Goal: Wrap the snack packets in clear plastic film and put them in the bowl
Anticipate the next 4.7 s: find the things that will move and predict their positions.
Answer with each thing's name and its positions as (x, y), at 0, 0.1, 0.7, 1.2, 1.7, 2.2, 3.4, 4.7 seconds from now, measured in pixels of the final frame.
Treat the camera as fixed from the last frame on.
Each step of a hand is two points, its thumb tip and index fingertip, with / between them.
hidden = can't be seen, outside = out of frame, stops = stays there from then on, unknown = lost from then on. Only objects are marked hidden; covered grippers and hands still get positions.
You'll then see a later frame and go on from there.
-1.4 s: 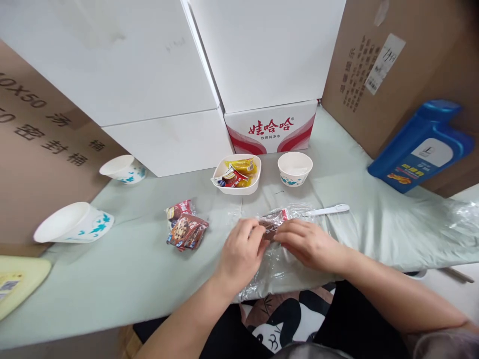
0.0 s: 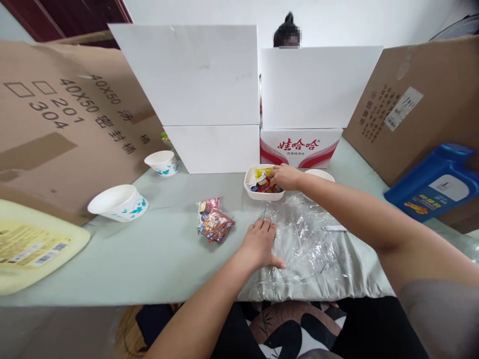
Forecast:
dark red snack packets: (271, 179) (270, 181) (280, 182) stops
clear plastic film sheet: (301, 244) (300, 244) (281, 250) (297, 252) (299, 248) (294, 244) (301, 238) (304, 242)
left hand: (284, 269)/(276, 225) (284, 269)/(276, 225) (270, 229)/(261, 220) (274, 227)/(269, 215) (280, 293)/(286, 299) (263, 230)/(264, 229) (291, 268)/(293, 235) (305, 271)/(308, 246)
right hand: (275, 187)/(271, 189) (276, 187)/(265, 185) (300, 256)/(293, 236) (353, 247)/(344, 230) (355, 278)/(350, 283) (329, 225)/(320, 225) (322, 279)/(307, 249) (346, 252)/(351, 253)

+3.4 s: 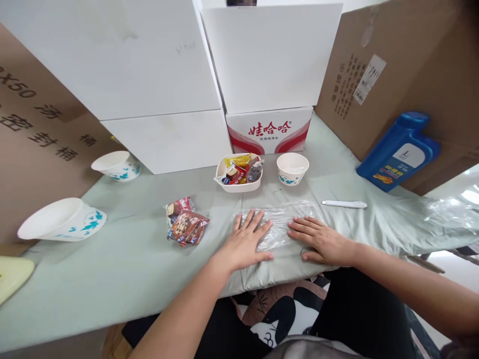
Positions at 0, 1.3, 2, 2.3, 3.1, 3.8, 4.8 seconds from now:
clear plastic film sheet: (278, 225) (281, 229) (291, 230) (288, 225) (281, 225) (277, 218) (286, 176)
left hand: (271, 256)/(272, 223) (283, 257)/(285, 232) (285, 275)/(296, 251) (284, 276)/(297, 249) (272, 240)/(279, 237) (271, 238)/(278, 233) (268, 234)/(272, 231)
right hand: (300, 261)/(286, 235) (321, 232)/(325, 232) (286, 194)/(282, 202) (290, 198)/(283, 198) (294, 253)/(286, 245) (277, 209)/(277, 209) (288, 178)/(281, 179)

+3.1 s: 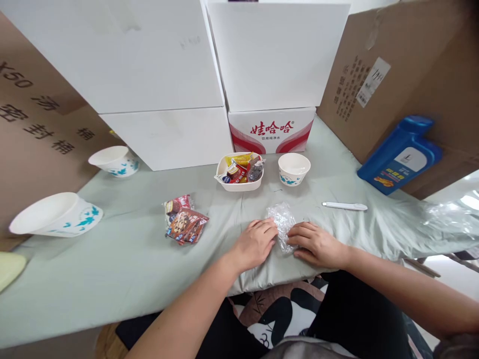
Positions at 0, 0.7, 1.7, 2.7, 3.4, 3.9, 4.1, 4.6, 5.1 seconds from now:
clear plastic film sheet: (282, 225) (278, 218) (288, 177) hidden hidden hidden hidden hidden hidden
brown nut snack packets: (187, 226) (187, 226) (187, 226) (190, 225) (271, 234) (274, 228) (284, 229) (284, 229) (290, 223)
clear plastic film sheet: (187, 226) (187, 226) (187, 226) (192, 225) (275, 232) (278, 226) (286, 230) (278, 229) (269, 225)
white utility knife: (345, 205) (345, 205) (345, 205) (345, 205) (334, 209) (329, 210) (338, 209) stops
left hand: (272, 240)/(280, 237) (271, 238)/(278, 234) (269, 234)/(272, 231) (195, 229)/(192, 215) (259, 213)/(260, 211) (267, 235)/(271, 223) (266, 230)/(277, 226) (272, 222)/(269, 225) (231, 208)/(236, 204)
right hand: (295, 254)/(287, 245) (278, 210)/(278, 210) (291, 178)/(283, 179) (284, 164)/(287, 164) (321, 206)/(310, 203) (315, 212)/(304, 213) (304, 213)/(296, 207) (289, 224)/(282, 223) (299, 216)/(289, 216)

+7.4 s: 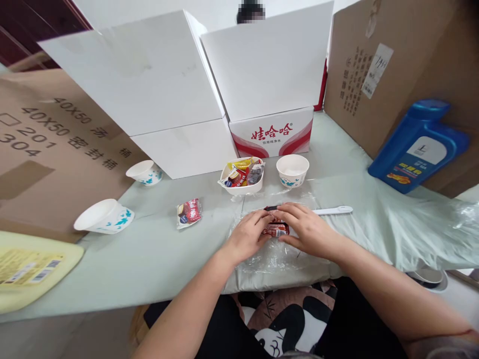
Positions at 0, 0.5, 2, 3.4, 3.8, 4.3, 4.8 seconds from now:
brown nut snack packets: (275, 224) (273, 231) (204, 182) (226, 173) stops
clear plastic film sheet: (272, 244) (272, 245) (255, 245) (260, 238) (263, 242) (262, 247) (266, 250)
left hand: (270, 234)/(277, 218) (272, 244)/(276, 214) (200, 179)/(202, 172) (221, 170)/(219, 163) (153, 288)/(155, 292) (166, 296)/(169, 305) (161, 294)/(168, 305)
right hand: (280, 237)/(272, 217) (284, 228)/(273, 221) (277, 244)/(276, 228) (280, 244)/(276, 228) (280, 245)/(277, 230) (284, 246)/(278, 230) (285, 257)/(281, 236)

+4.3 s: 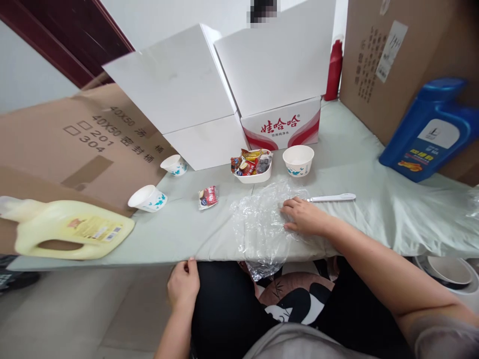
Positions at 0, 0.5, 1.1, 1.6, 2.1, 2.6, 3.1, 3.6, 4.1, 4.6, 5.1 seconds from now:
clear plastic film sheet: (266, 225) (269, 227) (279, 228) (269, 230) (263, 228) (269, 218) (268, 217) (274, 216) (271, 215) (268, 218) (267, 218)
left hand: (191, 258)/(193, 267) (188, 258)/(193, 268) (234, 240)/(248, 232) (235, 232)/(238, 231) (235, 235)/(235, 230) (234, 226)/(236, 230) (236, 226)/(228, 215) (275, 238)/(276, 216) (260, 238)/(259, 214) (230, 240)/(235, 240) (231, 217)/(231, 216)
right hand: (286, 226)/(282, 213) (286, 235)/(284, 218) (283, 241)/(277, 219) (300, 245)/(289, 217) (308, 239)/(304, 247) (305, 207)/(305, 212) (303, 207)/(302, 195) (313, 201)/(314, 194) (298, 238)/(292, 227) (313, 222)/(311, 229) (304, 207)/(306, 207)

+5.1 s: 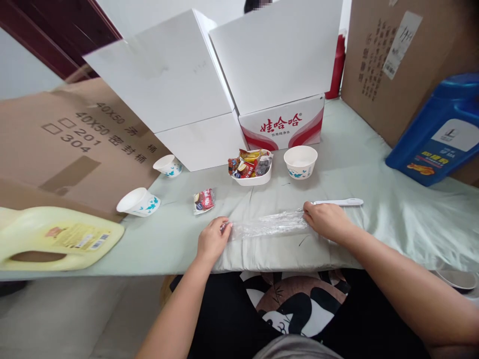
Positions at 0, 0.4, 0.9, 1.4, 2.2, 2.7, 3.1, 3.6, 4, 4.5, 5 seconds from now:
clear plastic film sheet: (268, 224) (266, 224) (259, 233) (275, 229) (272, 227) (274, 231) (286, 229) (284, 227) (288, 230) (290, 226) (283, 152)
left hand: (229, 224)/(229, 221) (237, 230)/(237, 224) (294, 260)/(299, 250) (270, 223)/(266, 219) (267, 221)/(256, 204) (263, 219)/(268, 217) (275, 234)/(288, 236) (272, 231)/(281, 226) (285, 235)/(284, 241) (284, 237)/(290, 233) (280, 161)/(285, 156)
right hand: (308, 213)/(309, 213) (299, 240)/(293, 230) (301, 262)/(298, 260) (289, 237)/(277, 219) (286, 252)/(281, 241) (287, 244)/(286, 247) (295, 237)/(293, 240) (291, 219)/(289, 219) (288, 220)/(284, 221) (294, 218)/(288, 209) (298, 219)/(297, 214)

